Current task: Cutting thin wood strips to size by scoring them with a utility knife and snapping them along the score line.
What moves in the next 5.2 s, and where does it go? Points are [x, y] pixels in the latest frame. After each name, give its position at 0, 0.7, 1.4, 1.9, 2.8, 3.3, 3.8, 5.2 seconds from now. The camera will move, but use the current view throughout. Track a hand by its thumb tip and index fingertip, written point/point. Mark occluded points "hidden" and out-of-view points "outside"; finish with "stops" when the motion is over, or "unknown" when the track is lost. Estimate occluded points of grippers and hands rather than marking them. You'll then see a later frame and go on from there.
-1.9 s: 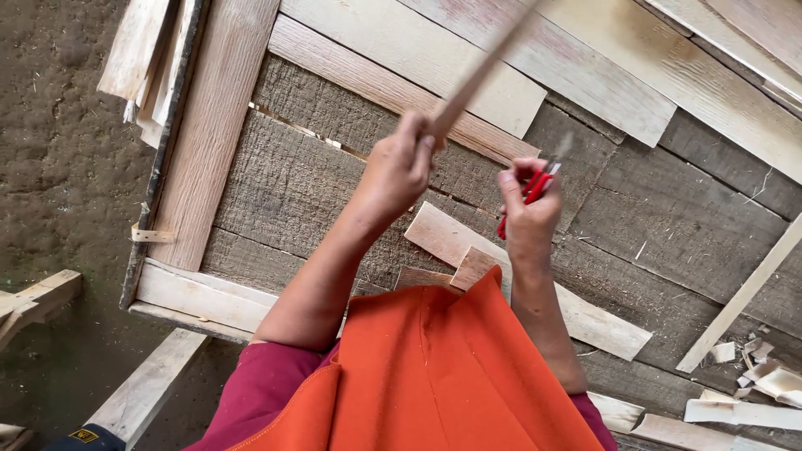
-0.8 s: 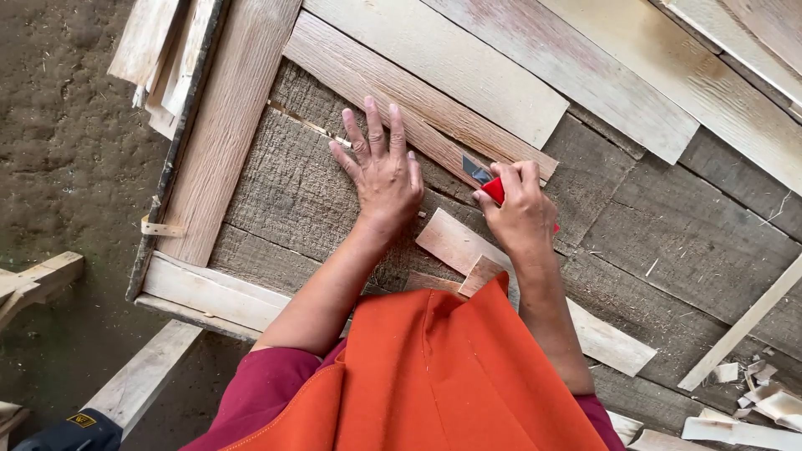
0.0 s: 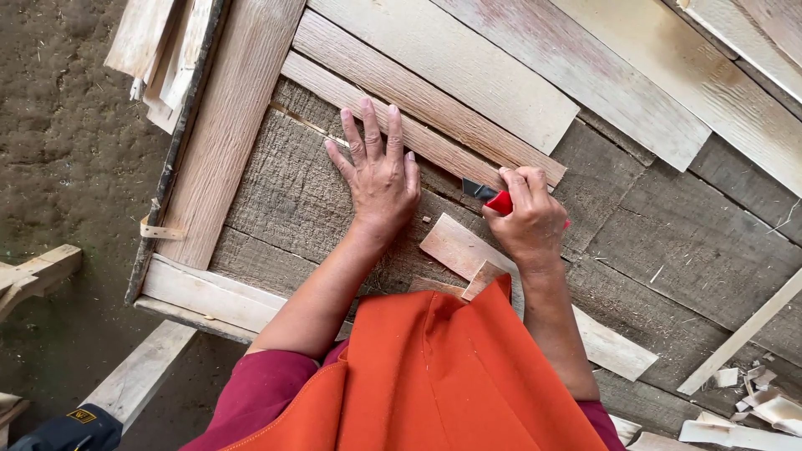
red utility knife: [500, 202] [504, 200] [562, 214] [562, 215] [569, 207] [569, 207] [564, 210] [522, 306]
narrow pinkish wood strip: [395, 123] [395, 122] [389, 133] [391, 132] [408, 136] [407, 135] [394, 140] [436, 118]
wide pale wood strip: [536, 297] [536, 297] [536, 297] [536, 297] [536, 297] [536, 297] [536, 297] [542, 312]
left hand: [409, 159]/[395, 109] [416, 153]/[389, 105] [414, 152]/[386, 108] [419, 153]/[388, 108] [425, 150]/[394, 100] [427, 153]/[411, 104] [424, 154]/[410, 106] [441, 290]/[445, 274]
right hand: [489, 199]/[503, 176] [499, 202]/[507, 174] [532, 212]/[552, 204] [534, 210]/[553, 201] [544, 203]/[561, 184] [546, 201]/[560, 184] [543, 205]/[564, 194] [506, 324]/[529, 299]

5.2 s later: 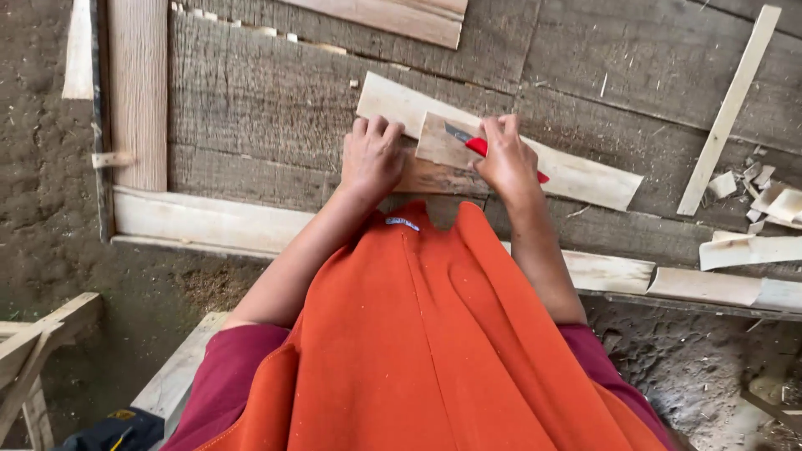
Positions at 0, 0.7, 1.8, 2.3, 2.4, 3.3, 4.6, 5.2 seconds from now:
red utility knife: [480, 147] [510, 133] [407, 71] [379, 61] [376, 59] [415, 85] [421, 80] [419, 77]
wide pale wood strip: [499, 143] [550, 172] [331, 37] [312, 33] [309, 31] [315, 20] [313, 13] [313, 10]
left hand: [400, 158]/[396, 137] [425, 159]/[429, 133] [309, 89]/[311, 65] [280, 58]/[253, 30] [284, 59]/[252, 29] [303, 58]/[253, 19] [302, 49]/[249, 14] [305, 48]/[248, 11]
right hand: [471, 171]/[484, 137] [501, 148]/[503, 132] [393, 98]/[399, 36] [368, 92]/[370, 26] [366, 90]/[369, 25] [407, 100]/[406, 53] [417, 86]/[415, 49] [417, 83]/[416, 49]

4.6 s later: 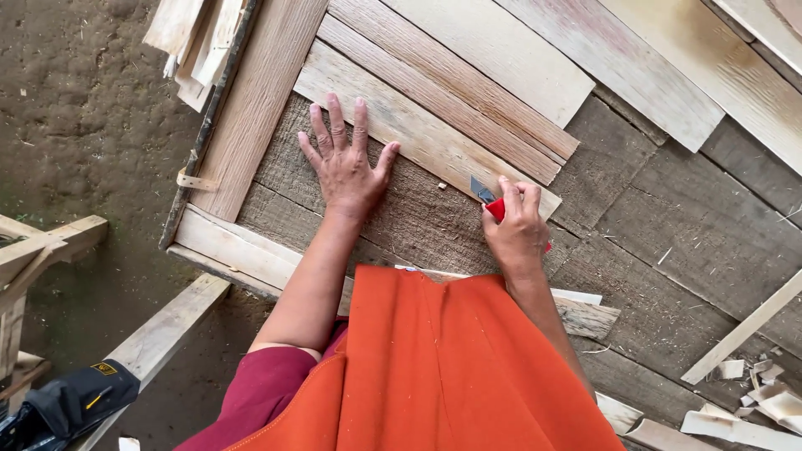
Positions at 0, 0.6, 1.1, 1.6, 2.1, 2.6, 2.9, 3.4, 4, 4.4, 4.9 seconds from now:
red utility knife: [495, 208] [495, 206] [498, 206] [495, 208] [496, 206] [497, 207] [497, 259] [487, 277] [489, 282] [433, 238] [414, 216]
dark-streaked brown wood strip: [558, 312] [558, 312] [558, 312] [558, 312] [558, 312] [558, 312] [558, 312] [498, 316] [463, 289] [416, 237] [388, 195]
left hand: [397, 145]/[362, 102] [401, 146]/[363, 101] [427, 159]/[410, 121] [427, 160]/[410, 123] [427, 160]/[410, 123] [429, 160]/[411, 121] [410, 201]/[412, 192] [432, 277]/[427, 268] [376, 239]/[373, 230] [348, 182]/[327, 153] [361, 181]/[336, 150]
right hand: [489, 210]/[501, 181] [491, 209]/[502, 182] [486, 206]/[505, 179] [485, 208]/[504, 179] [487, 209]/[506, 179] [489, 210]/[506, 182] [492, 272]/[497, 263] [480, 297]/[483, 283] [478, 294]/[493, 260] [414, 249]/[436, 207] [392, 224]/[421, 182]

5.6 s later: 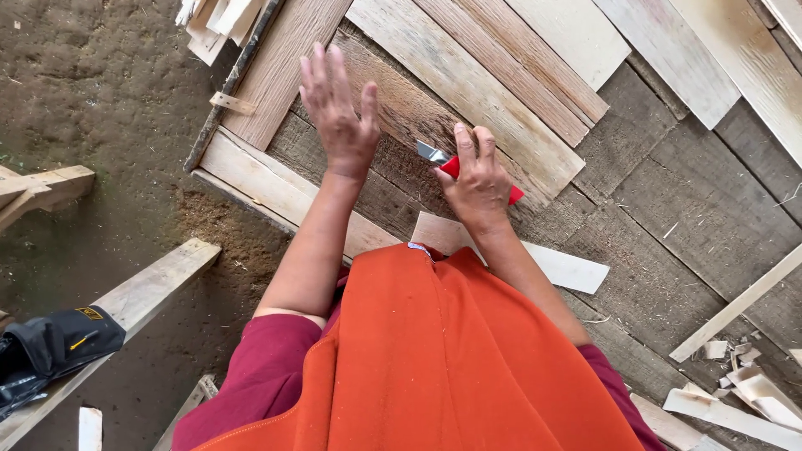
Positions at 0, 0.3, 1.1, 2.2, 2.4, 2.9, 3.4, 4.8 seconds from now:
red utility knife: [451, 165] [470, 182] [442, 161] [445, 151] [445, 150] [444, 153] [449, 162] [448, 231]
dark-streaked brown wood strip: [436, 124] [448, 153] [407, 136] [406, 119] [406, 119] [413, 117] [420, 118] [423, 126]
short white wood strip: [521, 257] [521, 257] [521, 257] [521, 257] [521, 257] [521, 257] [521, 257] [511, 277]
left hand: [370, 84]/[333, 52] [358, 67]/[347, 63] [407, 136]/[392, 99] [412, 134]/[393, 92] [412, 135]/[393, 93] [412, 134]/[394, 93] [414, 133]/[394, 90] [389, 162]/[400, 138]
right hand: [432, 171]/[461, 125] [451, 186]/[475, 141] [424, 170]/[447, 125] [441, 157]/[450, 154] [440, 156]/[451, 153] [443, 160]/[452, 157] [451, 174]/[457, 151] [454, 251]/[459, 231]

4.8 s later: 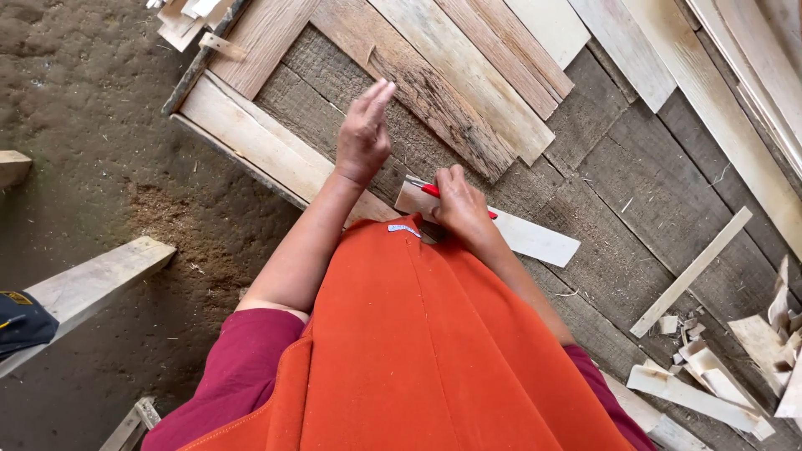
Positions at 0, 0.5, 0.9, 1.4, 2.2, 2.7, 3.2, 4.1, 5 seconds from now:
red utility knife: [432, 190] [466, 151] [443, 187] [412, 163] [404, 173] [411, 170] [422, 159] [419, 157] [436, 186]
short white wood strip: [495, 225] [458, 185] [403, 148] [378, 113] [381, 112] [385, 107] [382, 104] [382, 105] [388, 112]
left hand: [380, 112]/[392, 85] [399, 127]/[401, 120] [317, 90]/[317, 82] [367, 123]/[351, 86] [372, 119]/[349, 79] [372, 118]/[352, 79] [370, 115]/[347, 76] [369, 113]/[345, 73] [363, 118]/[341, 81]
right hand: [438, 210]/[443, 189] [443, 167]/[456, 146] [430, 193]/[442, 158] [400, 165]/[423, 135] [419, 180]/[413, 146] [426, 174]/[419, 145] [407, 159]/[429, 153] [412, 160]/[427, 160] [434, 194]/[442, 186]

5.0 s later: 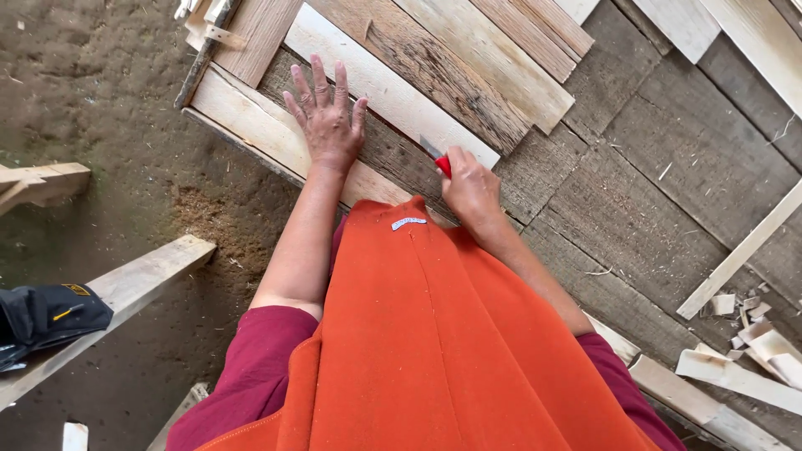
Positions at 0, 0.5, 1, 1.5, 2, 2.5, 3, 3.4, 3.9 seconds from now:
red utility knife: [444, 164] [443, 141] [439, 137] [427, 171] [419, 175] [418, 175] [424, 163] [420, 173] [418, 171]
short white wood strip: [391, 91] [387, 93] [384, 92] [372, 128] [365, 132] stops
left hand: [366, 100]/[340, 63] [384, 132]/[367, 96] [383, 130]/[364, 95] [363, 122]/[345, 89] [353, 127]/[327, 96] [355, 129]/[324, 98] [356, 128]/[325, 98] [351, 127]/[321, 97] [349, 127]/[319, 98]
right hand: [443, 173]/[450, 164] [431, 164]/[455, 134] [431, 158]/[454, 128] [419, 190]/[434, 156] [412, 192]/[425, 160] [410, 192]/[420, 159] [411, 171]/[430, 165] [413, 178]/[429, 179] [412, 178]/[428, 178]

